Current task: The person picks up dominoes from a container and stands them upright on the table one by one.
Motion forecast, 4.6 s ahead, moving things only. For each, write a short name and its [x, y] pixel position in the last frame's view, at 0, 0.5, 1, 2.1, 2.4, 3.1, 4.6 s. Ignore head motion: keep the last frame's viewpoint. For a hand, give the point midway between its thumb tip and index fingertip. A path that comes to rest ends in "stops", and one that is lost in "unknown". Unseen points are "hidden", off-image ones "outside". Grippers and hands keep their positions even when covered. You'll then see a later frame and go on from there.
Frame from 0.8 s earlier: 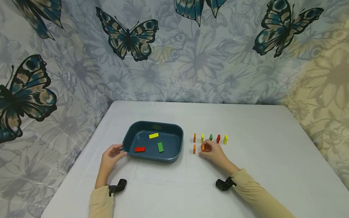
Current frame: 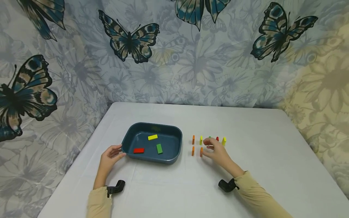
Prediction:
red domino: [139, 151] [139, 151] [139, 151] [139, 151] [139, 151] [139, 151] [139, 139]
right hand: [207, 148] [202, 137] [179, 127] [146, 131] [146, 135] [145, 145] [145, 141]

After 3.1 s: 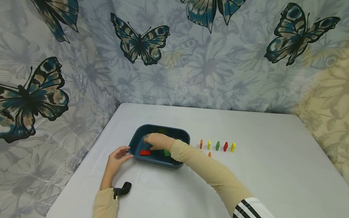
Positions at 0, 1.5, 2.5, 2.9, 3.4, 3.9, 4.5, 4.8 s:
red domino: [145, 153] [147, 141] [153, 131] [164, 133] [184, 137] [207, 144] [219, 155] [220, 157]
right hand: [152, 147] [153, 143] [158, 133] [169, 135] [188, 136] [212, 143] [224, 155] [225, 157]

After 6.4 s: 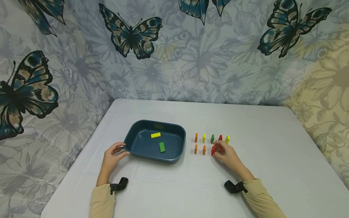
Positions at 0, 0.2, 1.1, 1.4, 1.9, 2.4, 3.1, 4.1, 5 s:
right hand: [218, 150] [218, 150] [211, 136] [192, 126] [171, 121] [161, 121] [156, 132] [155, 137] [154, 133]

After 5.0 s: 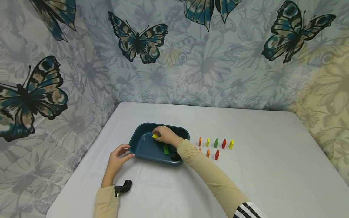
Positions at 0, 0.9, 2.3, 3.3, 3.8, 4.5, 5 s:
yellow domino: [155, 136] [157, 128] [227, 154] stops
right hand: [158, 136] [160, 130] [232, 154] [231, 157] [231, 157] [221, 142] [181, 135]

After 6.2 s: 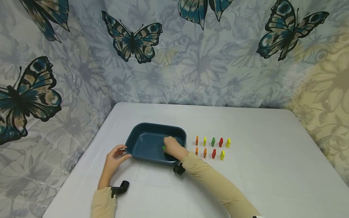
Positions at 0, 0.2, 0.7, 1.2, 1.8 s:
green domino: [164, 148] [164, 147] [193, 138] [233, 148] [231, 154]
right hand: [168, 149] [168, 147] [197, 140] [236, 150] [235, 155]

